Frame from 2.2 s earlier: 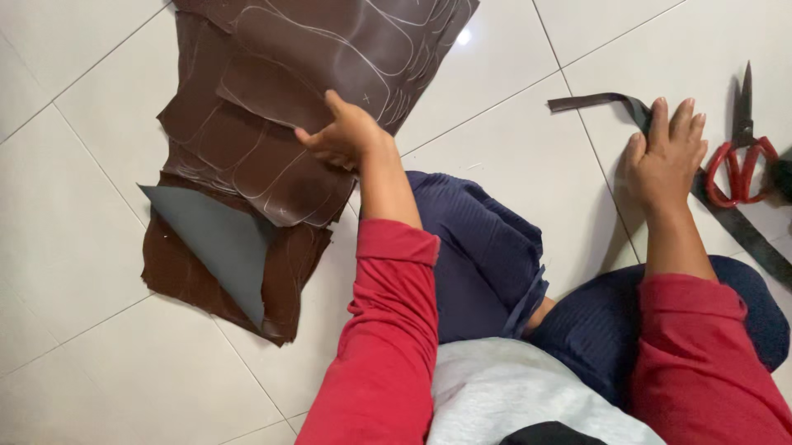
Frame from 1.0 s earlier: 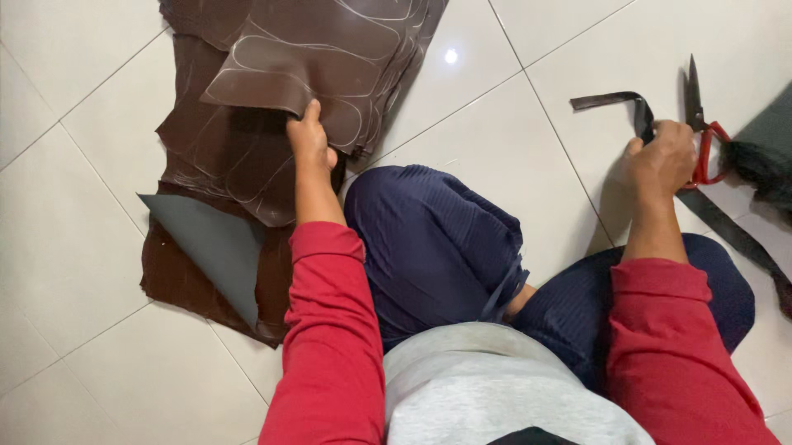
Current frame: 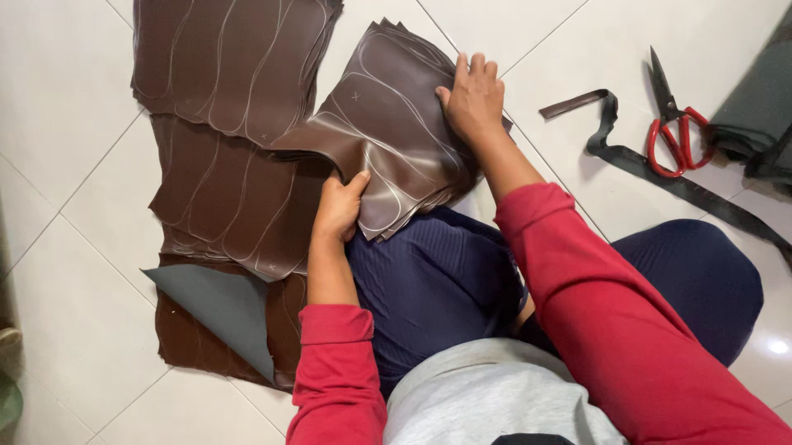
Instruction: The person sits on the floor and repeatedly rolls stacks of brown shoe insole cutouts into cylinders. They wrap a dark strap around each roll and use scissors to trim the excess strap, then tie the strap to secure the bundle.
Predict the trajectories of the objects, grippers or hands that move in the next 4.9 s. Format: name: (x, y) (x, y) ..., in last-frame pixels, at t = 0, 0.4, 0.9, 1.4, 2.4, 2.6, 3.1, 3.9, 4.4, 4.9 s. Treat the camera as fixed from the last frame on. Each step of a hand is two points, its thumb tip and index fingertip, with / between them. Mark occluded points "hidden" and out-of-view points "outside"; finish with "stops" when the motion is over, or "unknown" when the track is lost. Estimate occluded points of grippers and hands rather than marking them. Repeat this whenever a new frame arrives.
stack of brown insole sheets with grey backing: (390, 130) (385, 133) (409, 125) (529, 103) (506, 96) (507, 92) (508, 88) (519, 81) (520, 80) (516, 86)
left hand: (366, 173)/(363, 176) (365, 169)/(359, 164) (368, 147)/(353, 138) unknown
right hand: (437, 90)/(464, 53) (438, 125)/(462, 103) (470, 128)/(482, 110) (506, 155)/(505, 151) (541, 181)/(541, 162) (550, 169)/(549, 155) (531, 170)/(522, 152) (541, 145)/(533, 124) (530, 140)/(529, 109) (527, 142)/(522, 120)

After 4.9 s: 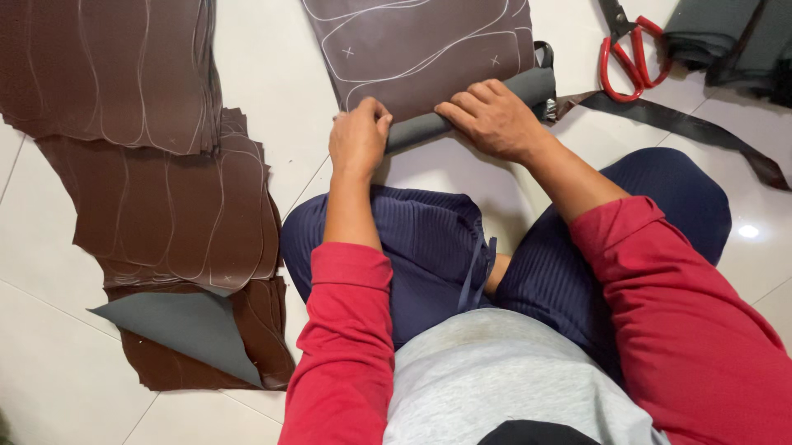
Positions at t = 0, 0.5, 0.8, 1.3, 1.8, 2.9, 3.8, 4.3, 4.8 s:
stack of brown insole sheets with grey backing: (427, 68) (425, 66) (421, 62) (411, 52) (404, 76) (388, 12) (353, 49) (407, 109) (447, 109)
long dark strap: (666, 119) (666, 119) (666, 119) (666, 119) (666, 119) (666, 119) (666, 119) (666, 119) (646, 129)
left hand: (395, 112)/(385, 108) (423, 127)/(404, 110) (418, 117)/(399, 106) (404, 111)/(387, 82) (389, 129)/(373, 98) (377, 25)/outside (386, 58)/(394, 62) (437, 138)/(441, 125) (457, 133)/(479, 120)
right hand: (452, 128)/(440, 106) (448, 124)/(438, 98) (446, 126)/(432, 92) (434, 97)/(426, 64) (421, 130)/(409, 95) (397, 29)/outside (385, 73)/(399, 41) (430, 177)/(417, 135) (517, 124)/(535, 111)

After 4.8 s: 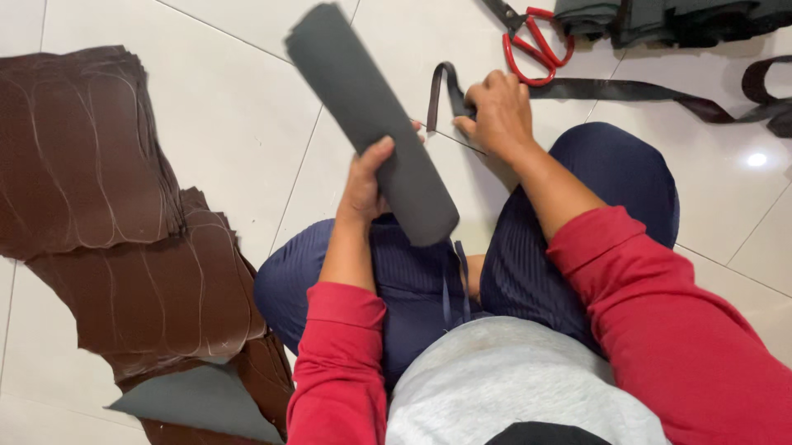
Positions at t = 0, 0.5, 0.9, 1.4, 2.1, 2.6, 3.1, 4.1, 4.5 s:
stack of brown insole sheets with grey backing: (374, 124) (388, 125) (370, 106) (413, 144) (397, 131) (388, 114) (405, 134) (360, 116) (361, 118)
long dark strap: (594, 89) (588, 121) (591, 121) (544, 138) (532, 142) (565, 155) (511, 102) (484, 85) (492, 86)
red-handled scissors: (520, 25) (520, 25) (520, 25) (520, 25) (520, 25) (520, 25) (520, 25) (509, 31) (361, 57)
left hand: (387, 142)/(409, 125) (401, 154)/(416, 128) (396, 132)/(356, 99) (423, 174)/(386, 111) (401, 174)/(368, 115) (396, 159)/(359, 107) (430, 157)/(382, 122) (355, 135)/(331, 96) (353, 134)/(334, 96)
right hand: (454, 118)/(467, 102) (422, 131)/(407, 113) (463, 132)/(453, 101) (396, 119)/(381, 108) (490, 206)/(489, 197) (529, 215)/(539, 205) (353, 72)/(367, 74) (490, 41)/(501, 42) (342, 77)/(376, 51)

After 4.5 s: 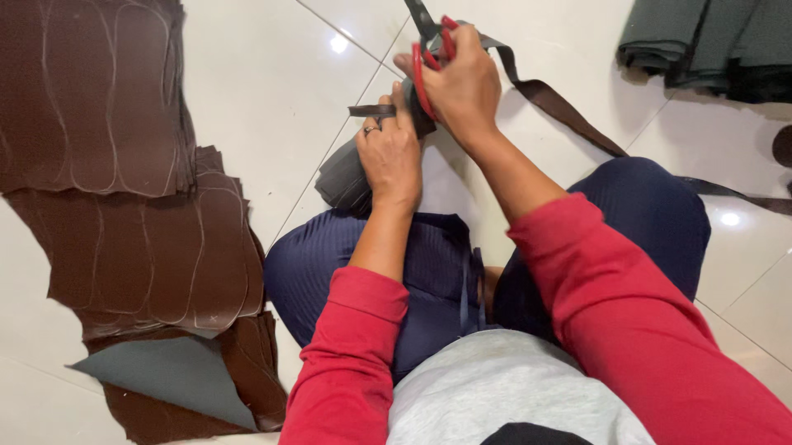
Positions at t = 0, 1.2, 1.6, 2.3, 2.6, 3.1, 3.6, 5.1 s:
stack of brown insole sheets with grey backing: (413, 111) (392, 109) (393, 105) (392, 107) (394, 101) (400, 104) (400, 103) (401, 114)
long dark strap: (557, 105) (563, 121) (565, 120) (574, 123) stops
red-handled scissors: (433, 47) (452, 210) (450, 177) (481, 152) (507, 142) (492, 148) stops
short piece of dark strap: hidden hidden hidden (405, 129) (409, 124) (414, 123) (415, 125) (421, 137)
left hand: (400, 126)/(391, 82) (412, 124)/(357, 87) (413, 123)/(354, 88) (412, 123)/(351, 91) (412, 123)/(357, 84) (410, 136)/(370, 81) (410, 134)/(370, 82) (411, 144)/(374, 89)
right hand: (407, 64)/(450, 43) (458, 197)/(428, 235) (462, 161)/(430, 202) (472, 151)/(476, 186) (489, 164)/(517, 166) (426, 117)/(426, 120) (441, 116)/(434, 135) (439, 147)/(433, 140)

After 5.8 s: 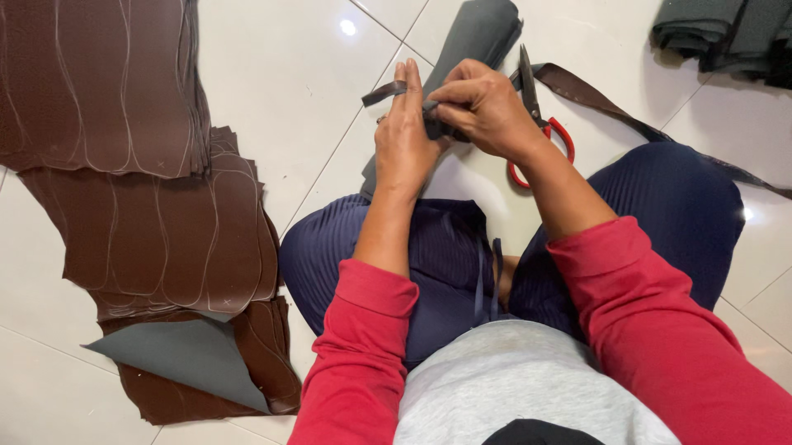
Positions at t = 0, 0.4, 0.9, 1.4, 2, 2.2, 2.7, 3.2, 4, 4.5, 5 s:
short piece of dark strap: (429, 111) (422, 100) (430, 84) (429, 79) (407, 86) (402, 111) (398, 106) (416, 105) (417, 112) stops
left hand: (450, 140)/(403, 60) (448, 129)/(412, 50) (401, 107)/(371, 85) (415, 102)/(415, 85) (414, 114)/(408, 88) (414, 114)/(406, 90) (418, 101)/(406, 93) (431, 117)/(416, 77) (427, 127)/(405, 90) (429, 106)/(413, 107) (388, 96)/(387, 100)
right hand: (437, 109)/(432, 97) (423, 99)/(421, 91) (423, 94)/(417, 93) (428, 97)/(420, 87) (415, 107)/(408, 100) (419, 100)/(411, 91) (410, 101)/(412, 89) (423, 93)/(425, 82) (435, 104)/(433, 118) (444, 103)/(435, 113) (447, 121)/(456, 123)

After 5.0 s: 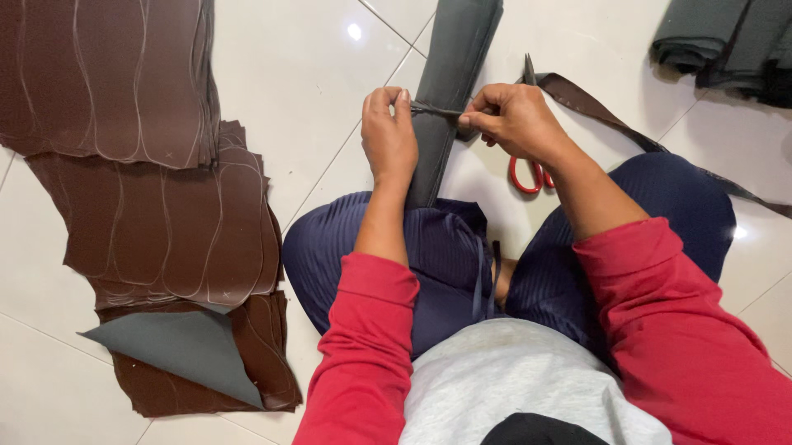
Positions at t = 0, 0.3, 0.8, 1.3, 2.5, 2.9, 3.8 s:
stack of brown insole sheets with grey backing: (445, 99) (465, 105) (475, 104) (483, 116) (485, 109) (485, 114) (480, 105)
short piece of dark strap: (436, 111) (453, 119) (464, 111) (475, 106) (470, 119) (471, 125) (468, 114)
left hand: (403, 93)/(402, 98) (423, 99)/(417, 102) (456, 99)/(448, 105) (469, 126)/(470, 114) (469, 119)/(468, 115) (479, 136)/(461, 119) (481, 153)/(440, 95)
right hand: (460, 119)/(468, 122) (480, 132)/(492, 134) (459, 117)/(478, 117) (474, 111)/(477, 126) (479, 116)/(482, 110) (481, 115)/(479, 130) (493, 99)/(501, 93)

